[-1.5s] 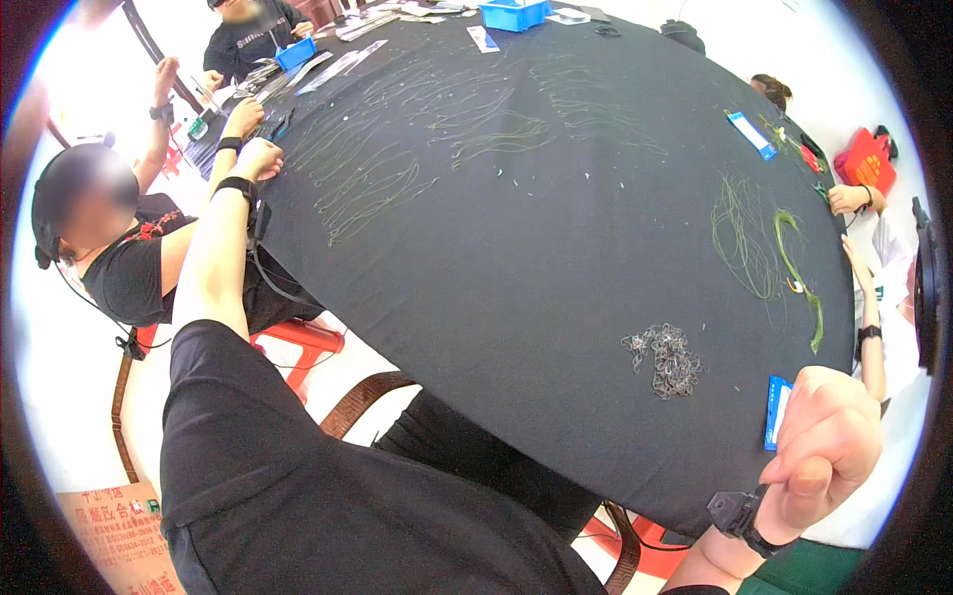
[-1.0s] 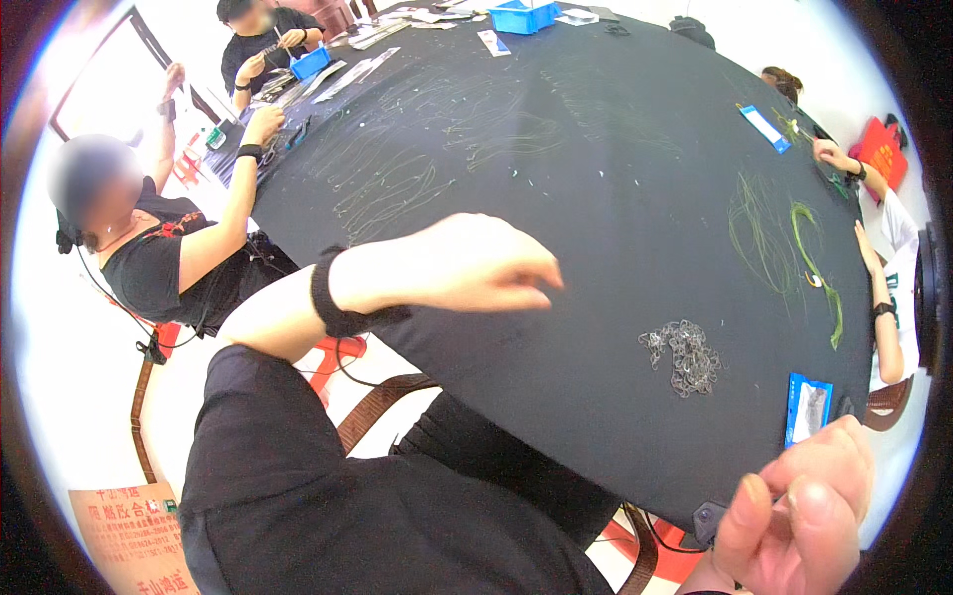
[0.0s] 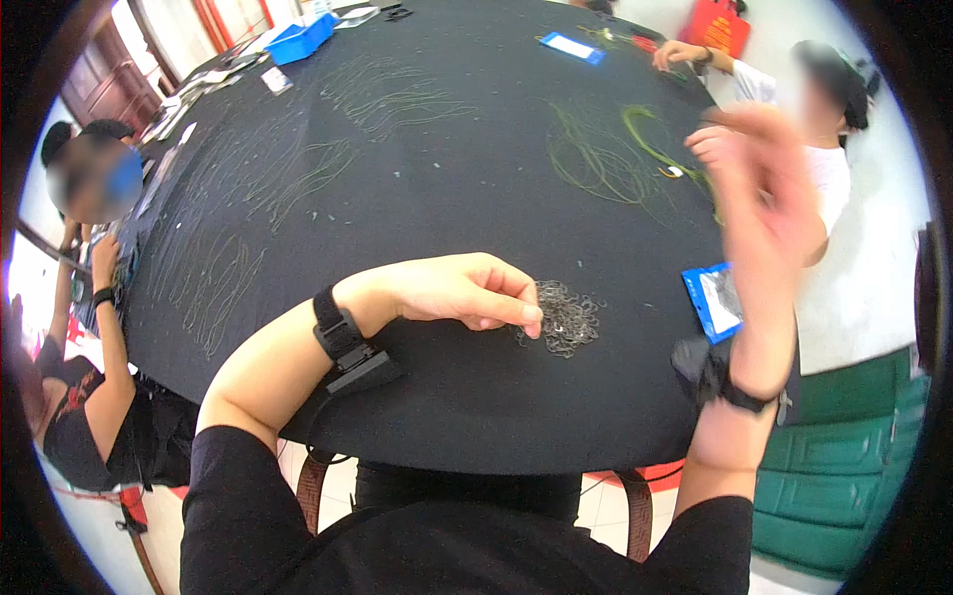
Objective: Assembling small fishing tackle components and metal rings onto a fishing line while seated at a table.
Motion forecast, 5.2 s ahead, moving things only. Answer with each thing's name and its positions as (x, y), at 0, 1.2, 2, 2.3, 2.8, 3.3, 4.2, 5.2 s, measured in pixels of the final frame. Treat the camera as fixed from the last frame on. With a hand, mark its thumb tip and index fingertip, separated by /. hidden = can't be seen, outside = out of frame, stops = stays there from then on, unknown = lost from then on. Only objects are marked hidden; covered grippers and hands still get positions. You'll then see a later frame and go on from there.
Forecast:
bundle of green fishing lines: (599, 161) (599, 161) (610, 146) (718, 177) (722, 229) (722, 229) (805, 336) (783, 335)
left hand: (536, 323)/(531, 340) (556, 301)/(552, 321) (562, 300)/(556, 317) (566, 301)/(562, 319) (563, 292)/(562, 313) stops
right hand: (714, 150)/(718, 116) (687, 197)/(699, 193) (637, 203)/(634, 194) (852, 208)/(855, 192) (812, 317)/(816, 299) (732, 266)/(759, 221) (834, 348)/(838, 353) (797, 321)/(808, 306)

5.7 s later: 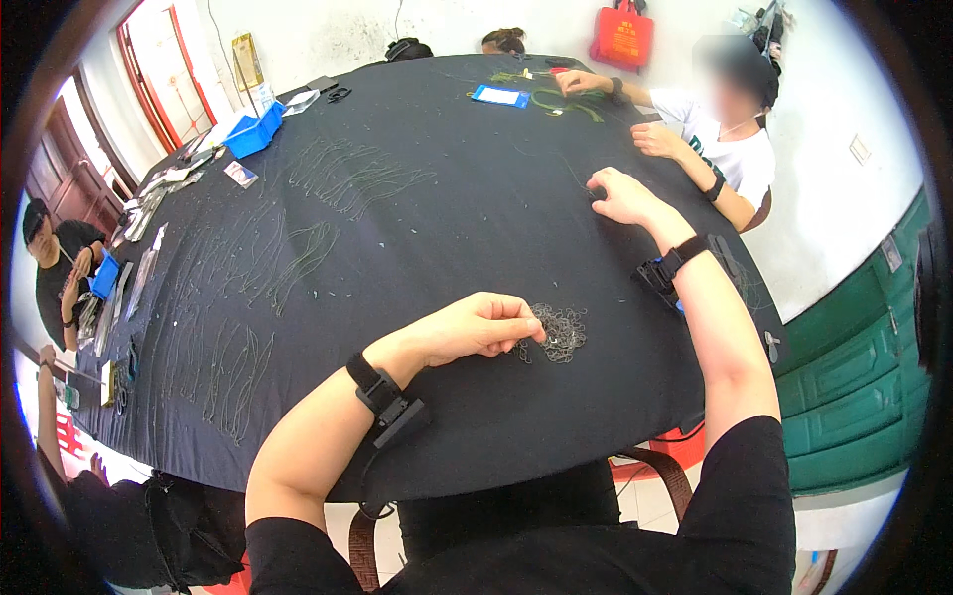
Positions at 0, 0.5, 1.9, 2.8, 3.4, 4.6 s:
single green fishing line: (581, 178) (569, 218) (467, 305) (528, 284) (442, 376) (546, 302)
left hand: (535, 322)/(536, 338) (531, 318)/(537, 336) (488, 228)/(492, 235) (498, 286)/(487, 286) (379, 432)/(363, 431) (541, 299)/(543, 318)
right hand: (593, 204)/(592, 186) (578, 211)/(582, 211) (532, 409)/(528, 400) (587, 261)/(593, 272) (561, 268)/(567, 274) (557, 295)/(565, 299)

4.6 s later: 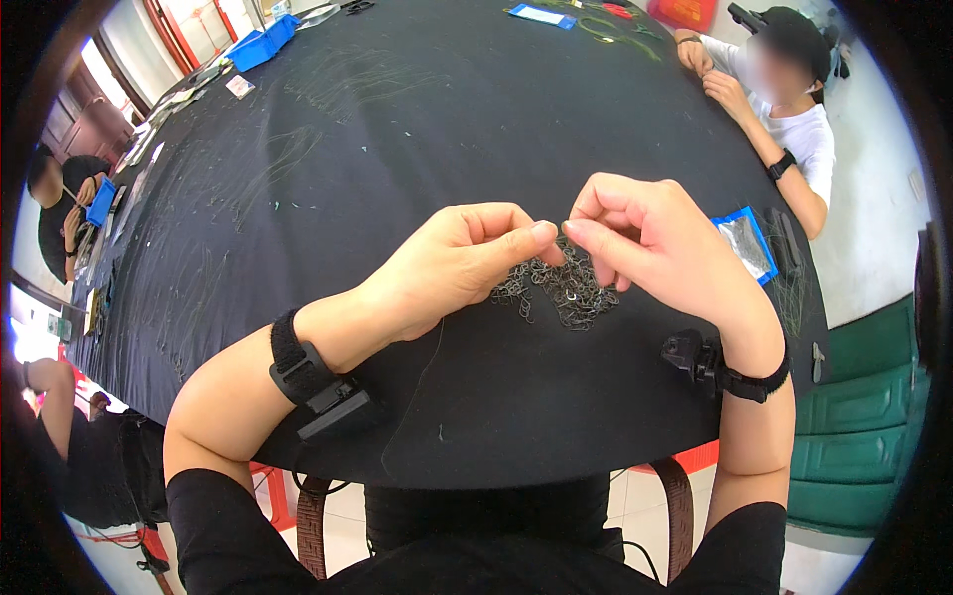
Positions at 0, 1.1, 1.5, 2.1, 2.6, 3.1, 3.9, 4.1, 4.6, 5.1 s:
single green fishing line: (554, 231) (561, 226) (561, 226) (561, 249) (544, 246) (545, 238) (550, 231) (548, 222) (551, 234) (554, 242)
tiny tackle sleeve: hidden hidden hidden hidden (609, 264) (607, 247) (552, 224) (550, 214) (556, 235) (558, 248)
left hand: (551, 232)/(552, 262) (545, 226)/(550, 248) (541, 190)/(552, 181) (557, 248)/(548, 258) (542, 240)/(540, 251) (539, 231)/(539, 241) (549, 233)/(554, 245) (544, 225)/(551, 240) (542, 234)/(544, 248) (547, 239)/(551, 255)
right hand: (575, 230)/(586, 240) (594, 222)/(600, 216) (592, 224)/(600, 226) (581, 243)/(589, 240) (622, 260)/(621, 249) (619, 250)/(621, 237) (570, 225)/(567, 203) (567, 213)/(564, 190) (580, 236)/(579, 224) (580, 248)/(585, 243)

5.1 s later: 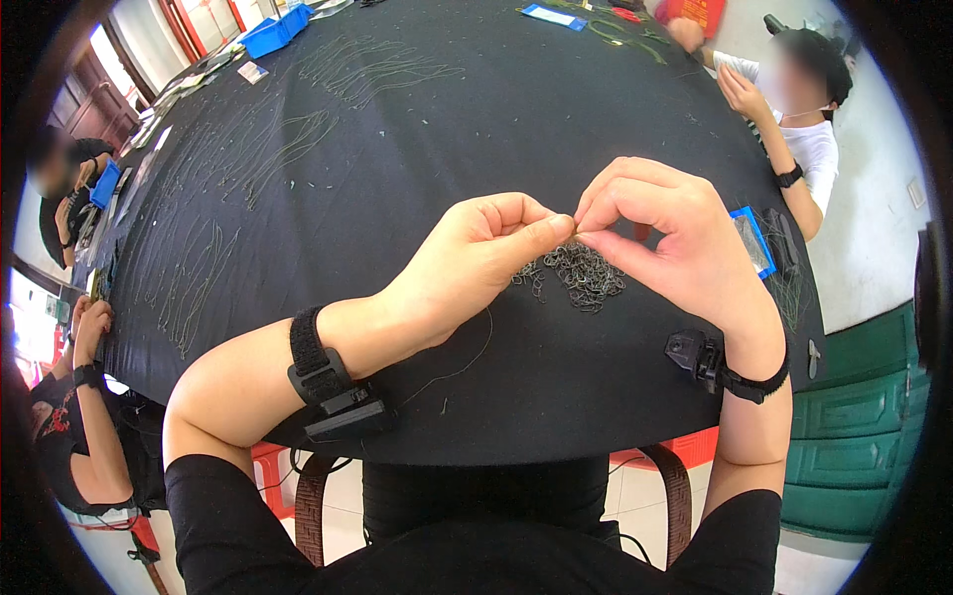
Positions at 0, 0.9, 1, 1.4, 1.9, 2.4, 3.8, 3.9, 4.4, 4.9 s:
single green fishing line: (573, 228) (575, 225) (576, 225) (577, 221) (571, 224) (578, 226) (559, 230) (583, 206) (617, 202) (584, 216)
tiny tackle sleeve: (578, 234) (580, 226) (581, 227) (585, 221) (583, 225) (582, 228) hidden hidden (597, 215) (596, 215)
left hand: (568, 224)/(569, 241) (564, 225)/(573, 237) (566, 226)/(574, 237) (566, 220)/(573, 233) (562, 217)/(565, 231) (566, 223)/(570, 235) (563, 152)/(561, 158) (555, 156)/(550, 161) (541, 193)/(538, 201) (562, 215)/(556, 220)
right hand: (598, 234)/(603, 229) (604, 227)/(603, 221) (605, 227)/(603, 220) (605, 230)/(614, 211) (597, 237)/(609, 219) (597, 233)/(608, 218) (581, 227)/(558, 242) (663, 159)/(653, 196) (791, 118)/(789, 132) (623, 183)/(608, 166)

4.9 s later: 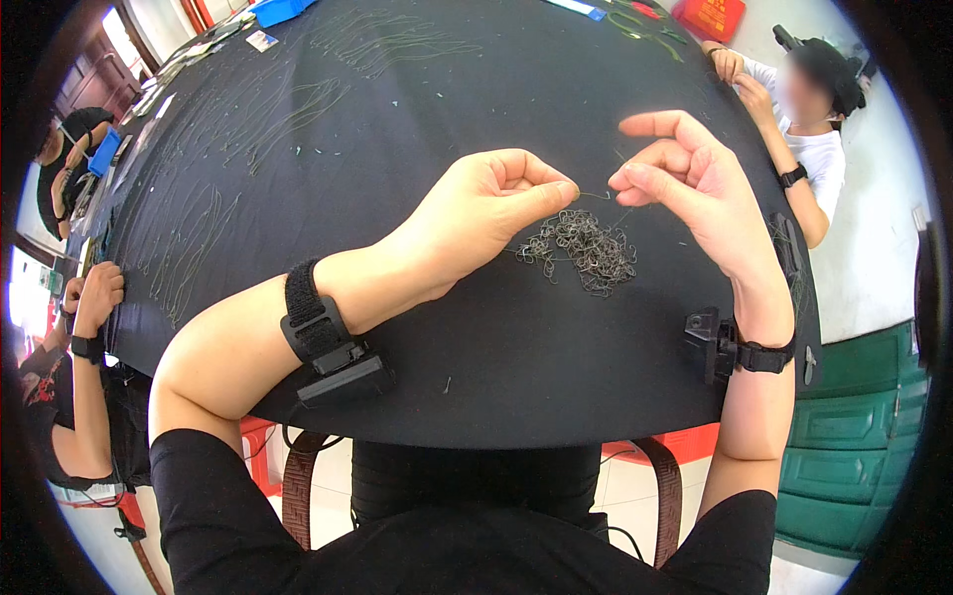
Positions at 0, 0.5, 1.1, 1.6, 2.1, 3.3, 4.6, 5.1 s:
single green fishing line: (596, 195) (591, 194) (591, 195) (587, 196) (594, 186) (592, 196) (587, 195) (581, 181)
right hand: (638, 165)/(622, 147) (611, 186)/(604, 185) (605, 194)/(601, 195) (604, 198)/(607, 198) (613, 185)/(615, 187) (602, 199)/(606, 189) (606, 200)/(608, 194) (596, 197)/(599, 200)

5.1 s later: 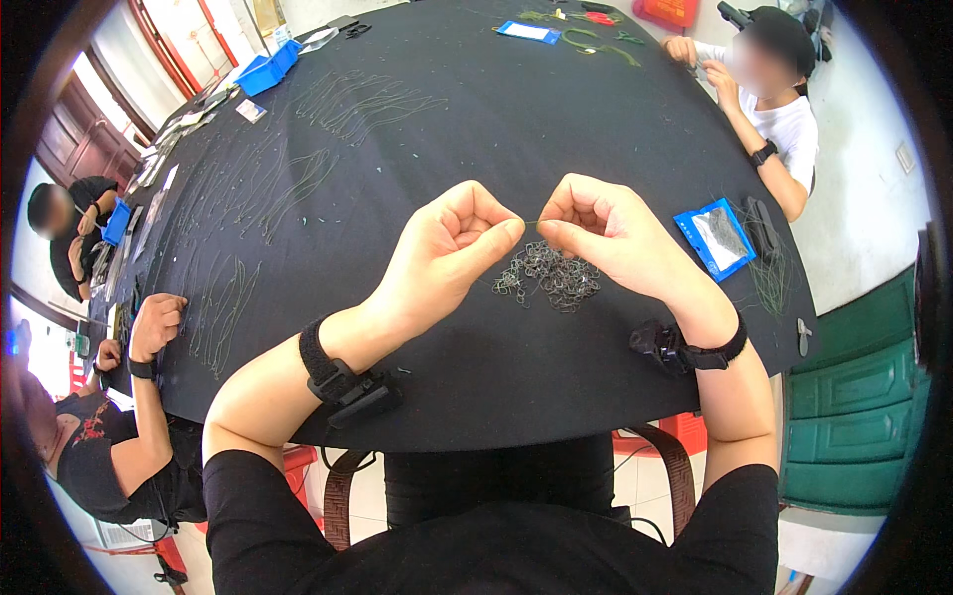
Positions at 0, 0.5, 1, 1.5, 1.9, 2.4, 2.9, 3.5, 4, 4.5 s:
left hand: (516, 224)/(506, 231) (517, 239)/(505, 244) (515, 229)/(505, 236) (517, 243)/(506, 248) (524, 247)/(514, 250) (509, 224)/(503, 228) (515, 234)/(508, 236) (517, 241)/(514, 240) (507, 226)/(506, 224) (516, 233)/(510, 233)
right hand: (546, 233)/(551, 234) (546, 248)/(555, 240) (533, 246)/(546, 247) (545, 245)/(549, 235) (545, 222)/(549, 220) (537, 257)/(551, 247) (542, 220)/(550, 222) (549, 221)/(553, 215) (533, 263)/(553, 256) (539, 224)/(548, 223)

